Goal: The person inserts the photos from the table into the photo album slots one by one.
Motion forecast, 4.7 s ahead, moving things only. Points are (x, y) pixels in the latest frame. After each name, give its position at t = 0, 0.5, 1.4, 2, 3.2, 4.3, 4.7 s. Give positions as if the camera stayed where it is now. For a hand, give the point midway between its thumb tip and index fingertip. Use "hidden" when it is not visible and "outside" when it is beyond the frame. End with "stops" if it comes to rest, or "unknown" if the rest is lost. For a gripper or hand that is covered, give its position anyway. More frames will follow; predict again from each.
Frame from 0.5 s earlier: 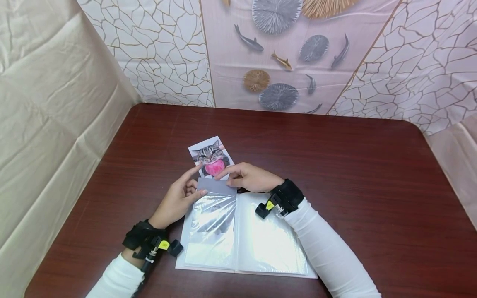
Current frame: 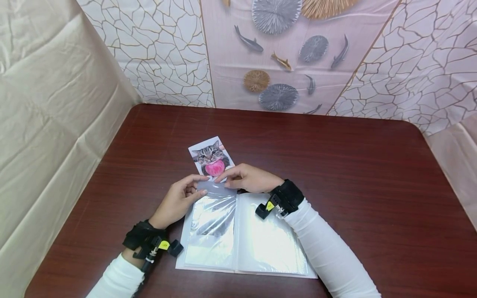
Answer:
gray cat photo: (215, 209) (214, 213) (213, 219) (212, 223) (213, 228) stops
left hand: (213, 186) (213, 188) (213, 190) (213, 191) (213, 191) (204, 158) (204, 153)
right hand: (226, 184) (224, 187) (223, 191) (223, 195) (253, 198) (272, 201) (271, 200)

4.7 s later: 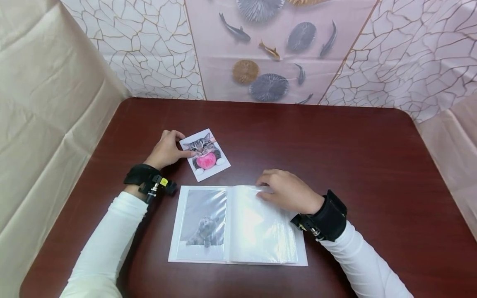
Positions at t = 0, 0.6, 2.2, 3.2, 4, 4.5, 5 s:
photo of tabby cat with pink ball: (205, 155) (204, 151) (236, 153) (244, 155) (248, 156) stops
left hand: (195, 146) (195, 144) (226, 148) (234, 151) (238, 154) stops

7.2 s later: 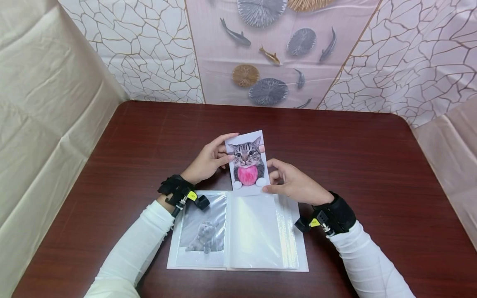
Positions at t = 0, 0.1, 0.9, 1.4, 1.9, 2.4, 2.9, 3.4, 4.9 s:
photo of tabby cat with pink ball: (247, 164) (247, 165) (248, 171) (249, 174) (250, 178) (251, 183) (251, 187) (251, 193) (250, 209)
left hand: (240, 145) (241, 146) (241, 149) (243, 152) (243, 154) (244, 157) (244, 160) (246, 164) (246, 177)

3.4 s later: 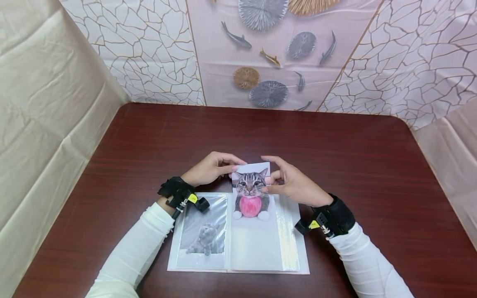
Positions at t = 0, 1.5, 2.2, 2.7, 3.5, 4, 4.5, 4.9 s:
photo of tabby cat with pink ball: (251, 195) (251, 211) (252, 218) (253, 226) (255, 232) stops
left hand: (246, 166) (247, 179) (247, 184) (247, 185) (225, 180) (202, 188) (195, 187) (195, 186)
right hand: (266, 174) (266, 185) (266, 188) (267, 192) (266, 194) (261, 198) stops

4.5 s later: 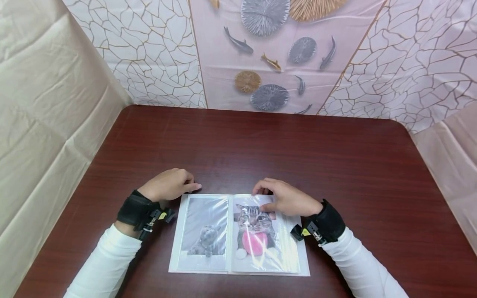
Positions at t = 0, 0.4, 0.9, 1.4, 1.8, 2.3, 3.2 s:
gray cat photo: (206, 229) (204, 229) (207, 227) (220, 224) (227, 225) hidden hidden
white photo album: (234, 233) (234, 234) (235, 232) (243, 232) (250, 232) (256, 231) (265, 233)
left hand: (197, 188) (196, 187) (207, 183) (222, 184) (234, 193) (246, 198) (258, 198)
right hand: (260, 202) (261, 201) (262, 202) (262, 202) (261, 201) (264, 197) (274, 190)

